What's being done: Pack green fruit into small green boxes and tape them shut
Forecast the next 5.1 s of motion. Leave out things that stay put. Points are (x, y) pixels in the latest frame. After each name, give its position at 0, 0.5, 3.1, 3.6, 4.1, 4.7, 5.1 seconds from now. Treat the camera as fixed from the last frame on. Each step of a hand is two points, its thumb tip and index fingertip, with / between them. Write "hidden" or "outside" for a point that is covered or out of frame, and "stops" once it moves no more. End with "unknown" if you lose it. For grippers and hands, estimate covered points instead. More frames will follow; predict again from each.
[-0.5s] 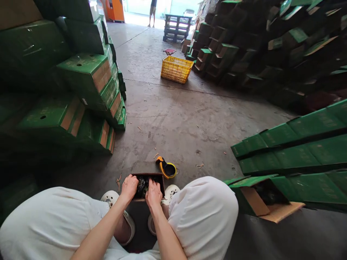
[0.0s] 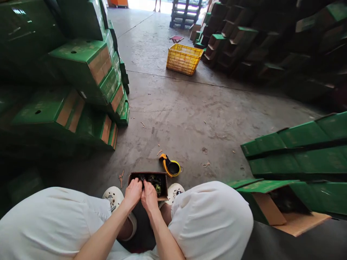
small green cardboard box: (148, 186) (149, 186) (145, 183) (140, 177) (140, 175) (139, 175) (139, 173)
left hand: (139, 186)/(141, 185) (139, 182)/(141, 181) (137, 179)/(134, 172) unknown
right hand: (145, 189)/(142, 179) (149, 183)/(147, 178) unknown

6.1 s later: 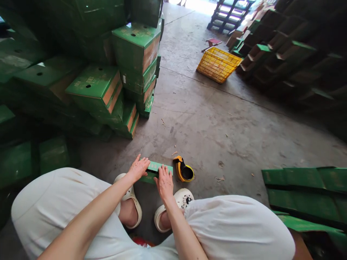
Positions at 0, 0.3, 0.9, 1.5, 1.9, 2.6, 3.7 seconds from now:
small green cardboard box: (155, 173) (154, 172) (154, 169) (155, 170) (154, 173) (154, 170) (158, 165)
left hand: (145, 173)/(149, 165) (148, 188)/(154, 166) (147, 175)/(156, 164) (149, 175)/(156, 163) (146, 178)/(152, 167) (149, 176)/(154, 165) (152, 170)/(157, 162)
right hand: (158, 177)/(159, 167) (155, 180)/(157, 167) (160, 178)/(156, 165) (158, 178)/(154, 165) (160, 179)/(155, 166) (151, 182)/(157, 159) (161, 162)/(165, 153)

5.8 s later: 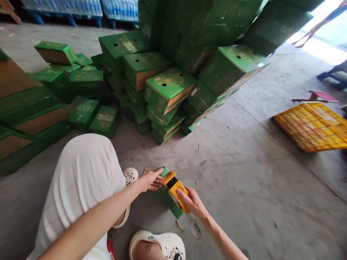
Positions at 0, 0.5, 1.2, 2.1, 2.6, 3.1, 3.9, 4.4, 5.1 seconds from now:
yellow-orange tape dispenser: (177, 191) (177, 189) (176, 190) (176, 191) (174, 189) (175, 190) (190, 207) (191, 213) (202, 225)
left hand: (164, 168)/(163, 179) (170, 173)/(167, 174) (165, 173)/(165, 177) (151, 160)/(152, 162) (157, 169)/(158, 171) (159, 169)/(162, 168) (159, 191)/(168, 172) (160, 192)/(169, 173) (168, 207)/(180, 186)
right hand: (176, 189)/(177, 194) (177, 189)/(176, 194) (175, 189)/(177, 195) (173, 188)/(180, 198) (173, 186)/(178, 197) (172, 188)/(178, 197) (181, 201)/(190, 212) (181, 206)/(194, 217) (191, 220)/(204, 232)

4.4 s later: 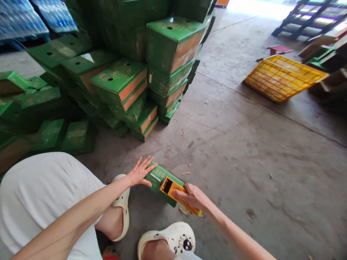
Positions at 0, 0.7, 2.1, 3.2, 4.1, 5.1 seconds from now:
yellow-orange tape dispenser: (178, 194) (189, 203) (215, 218) (204, 197) (188, 207) (209, 202)
left hand: (152, 186)/(157, 165) (162, 197)/(170, 173) (166, 202)/(174, 179) (157, 192)/(168, 171) (171, 191)/(170, 190) (150, 173)/(147, 176)
right hand: (171, 191)/(186, 197) (181, 200)/(197, 207) (209, 216)/(221, 222) (201, 194)/(207, 198) (188, 208)/(197, 212) (206, 202)/(216, 205)

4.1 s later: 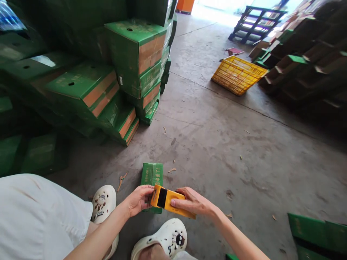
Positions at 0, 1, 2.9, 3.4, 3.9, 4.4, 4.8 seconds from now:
small green cardboard box: (152, 185) (152, 185) (154, 193) (153, 187) (151, 187) (150, 184) (136, 177)
yellow-orange tape dispenser: (171, 201) (192, 191) (175, 199) (165, 196) (191, 214) (175, 201) (151, 190)
left hand: (155, 190)/(154, 189) (134, 177)/(132, 179) (152, 187)/(142, 173) (148, 204)/(143, 179) (153, 206)/(143, 180) (149, 204)/(145, 178) (130, 183)/(127, 167)
right hand: (171, 202)/(181, 204) (189, 192)/(198, 193) (169, 200)/(179, 201) (160, 195)/(169, 197) (187, 212)/(196, 216) (169, 201)/(176, 200) (147, 188)/(157, 195)

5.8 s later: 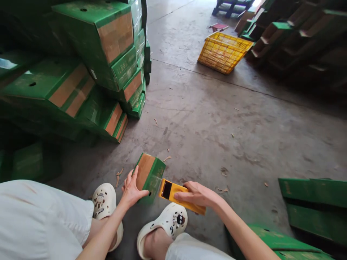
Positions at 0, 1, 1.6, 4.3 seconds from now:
small green cardboard box: (148, 177) (132, 175) (134, 174) hidden
yellow-orange tape dispenser: (180, 196) (158, 183) (160, 182) (197, 171)
left hand: (146, 191)/(137, 167) (127, 172)/(126, 166) (134, 171)/(125, 162) (76, 155)/(85, 147)
right hand: (172, 195)/(182, 197) (157, 182)/(164, 183) (154, 180)/(161, 182) (193, 166)/(199, 176)

